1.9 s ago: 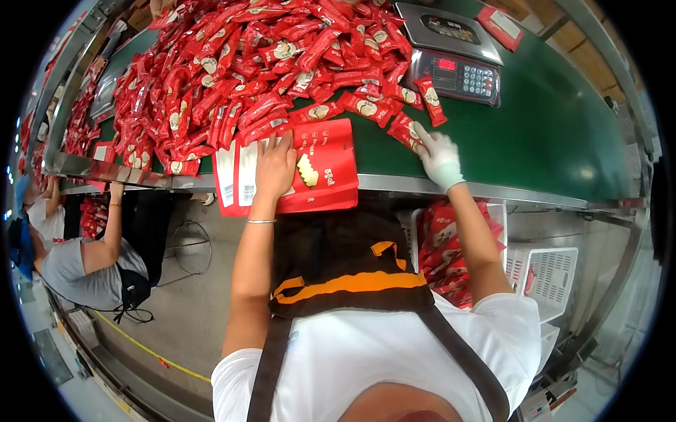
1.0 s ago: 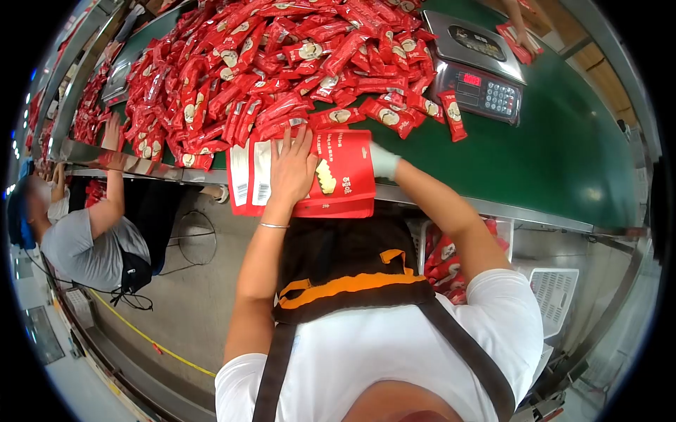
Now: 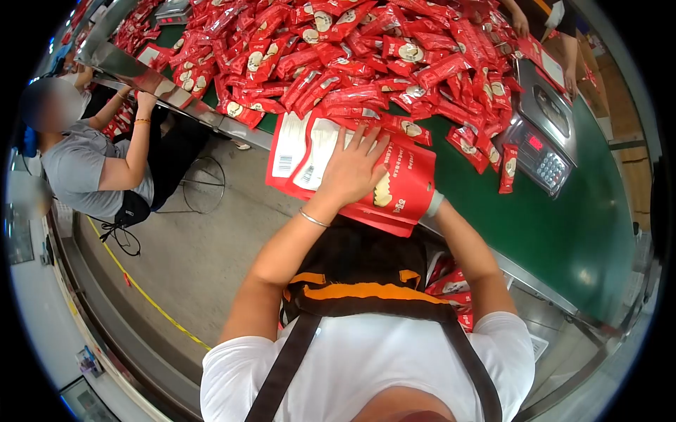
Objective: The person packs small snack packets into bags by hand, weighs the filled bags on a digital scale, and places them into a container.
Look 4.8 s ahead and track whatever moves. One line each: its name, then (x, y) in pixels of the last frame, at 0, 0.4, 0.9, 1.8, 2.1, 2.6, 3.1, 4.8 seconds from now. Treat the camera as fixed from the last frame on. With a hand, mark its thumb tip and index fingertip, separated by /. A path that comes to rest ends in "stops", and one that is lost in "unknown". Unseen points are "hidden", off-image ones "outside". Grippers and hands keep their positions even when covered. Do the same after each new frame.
red pouch bag with white label: (364, 171) (356, 168) (353, 185) (582, 148) (604, 169) (604, 169) (604, 169) hidden
left hand: (386, 164)/(385, 133) (394, 158)/(390, 153) (390, 127)/(393, 124) (405, 190)/(410, 160) (405, 192)/(409, 162) (408, 191)/(410, 161) (405, 191)/(408, 161) (408, 190)/(416, 163)
right hand: (387, 180)/(379, 158) (372, 163)/(370, 141) (418, 160)/(416, 144) (571, 159)/(561, 145) (518, 128)/(525, 117) (517, 73)/(523, 60) (505, 102)/(514, 82) (607, 247)/(604, 238)

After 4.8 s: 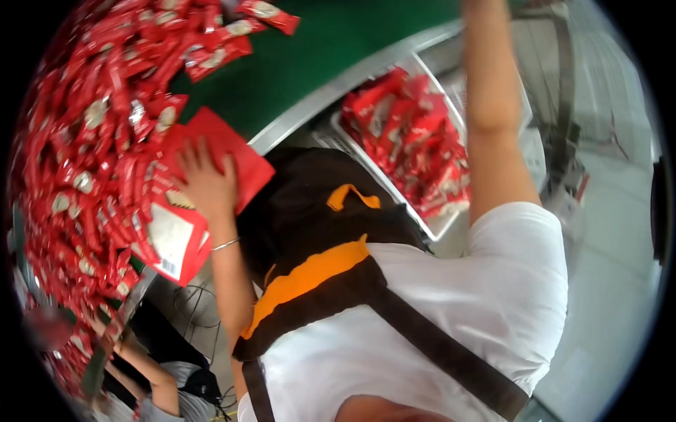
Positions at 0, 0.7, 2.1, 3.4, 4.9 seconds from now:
red pouch bag with white label: (195, 200) (195, 200) (195, 200) (195, 200) (176, 206)
left hand: (226, 152)/(201, 133) (217, 152)/(196, 134) (221, 91)/(195, 65) (190, 108)/(157, 100) (211, 177)/(195, 170)
right hand: outside (446, 182)/(443, 183) (275, 51)/(264, 30) (265, 101)/(232, 81) (268, 96)/(233, 87)

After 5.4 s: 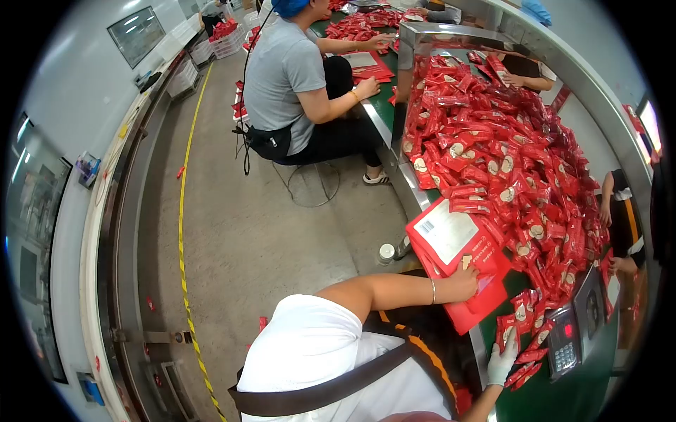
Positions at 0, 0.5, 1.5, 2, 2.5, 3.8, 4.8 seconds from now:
red pouch bag with white label: (456, 253) (459, 254) (469, 274) (459, 273) (467, 272) stops
left hand: (472, 290)/(475, 281) (491, 272)/(489, 269) (504, 312)/(502, 310) (489, 250)/(492, 247) (489, 261)/(501, 244) (490, 271)/(505, 254) (490, 267)/(500, 255)
right hand: (497, 345)/(516, 325) (499, 347)/(517, 331) (464, 294)/(467, 277) (468, 293)/(471, 277) (467, 299)/(470, 289) (482, 304)/(482, 293) (530, 351)/(547, 353)

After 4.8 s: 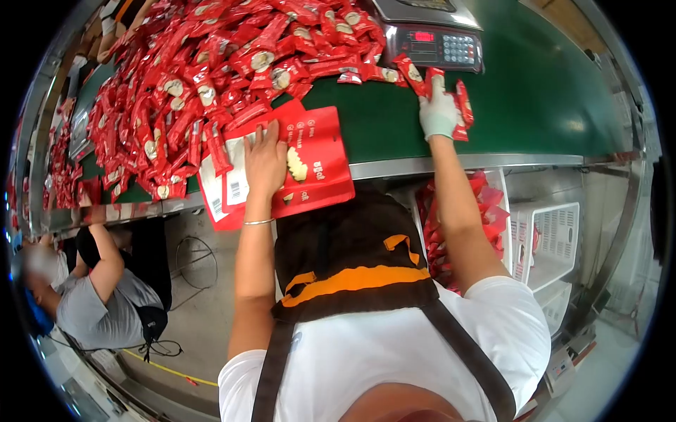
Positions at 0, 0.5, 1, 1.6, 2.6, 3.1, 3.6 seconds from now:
red pouch bag with white label: (285, 160) (282, 160) (282, 166) (283, 162) (269, 167) (277, 166) (302, 134)
small red snack packet: (410, 74) (410, 74) (410, 74) (394, 100) hidden hidden hidden
left hand: (280, 140)/(272, 119) (281, 142)/(271, 118) (283, 145)/(277, 122) (286, 147)/(277, 122) (296, 150)/(282, 122) (279, 122)/(273, 123) (311, 94)/(307, 94)
right hand: (424, 95)/(438, 75) (344, 142)/(332, 128) (323, 142)/(322, 133) (400, 93)/(389, 75) (296, 160)/(283, 147) (283, 143)/(275, 133) (324, 128)/(320, 107)

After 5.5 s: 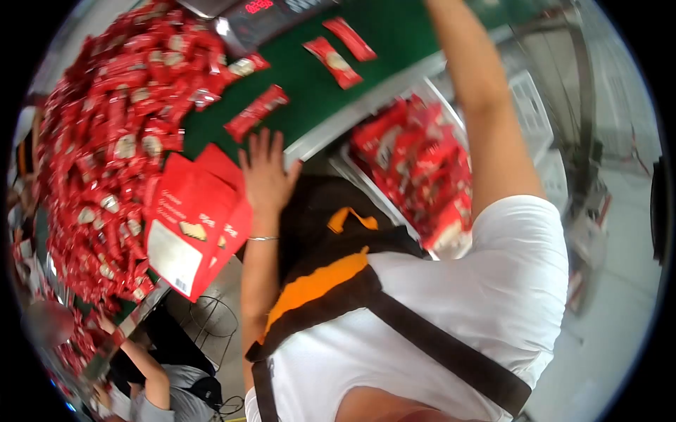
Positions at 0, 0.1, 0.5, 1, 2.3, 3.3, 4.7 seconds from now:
red pouch bag with white label: hidden hidden (524, 200) (482, 142) (450, 110) (402, 122) hidden

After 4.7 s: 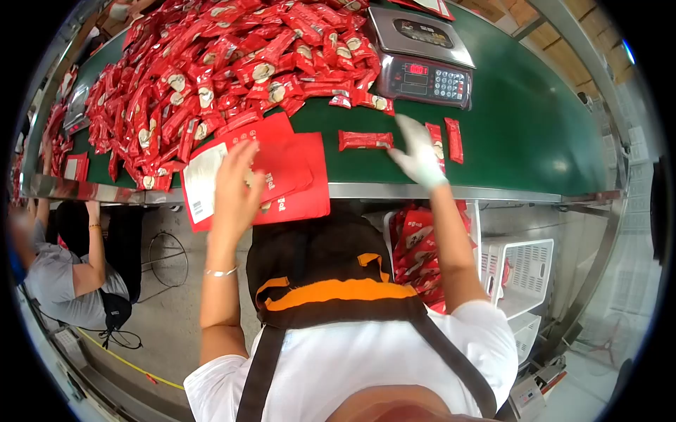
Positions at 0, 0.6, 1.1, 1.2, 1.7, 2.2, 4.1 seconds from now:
red pouch bag with white label: (245, 171) (239, 167) (241, 165) (242, 166) (238, 167) (238, 165) (270, 167)
left hand: (273, 173)/(267, 145) (287, 177)/(284, 161) (283, 151)/(266, 144) (284, 154)/(266, 145) (274, 150)/(264, 150) (260, 129)/(255, 128) (322, 156)/(321, 165)
right hand: (389, 145)/(388, 119) (368, 143)/(366, 111) (372, 148)/(372, 121) (371, 153)/(366, 127) (371, 154)/(365, 128) (370, 154)/(365, 127) (315, 177)/(308, 170)

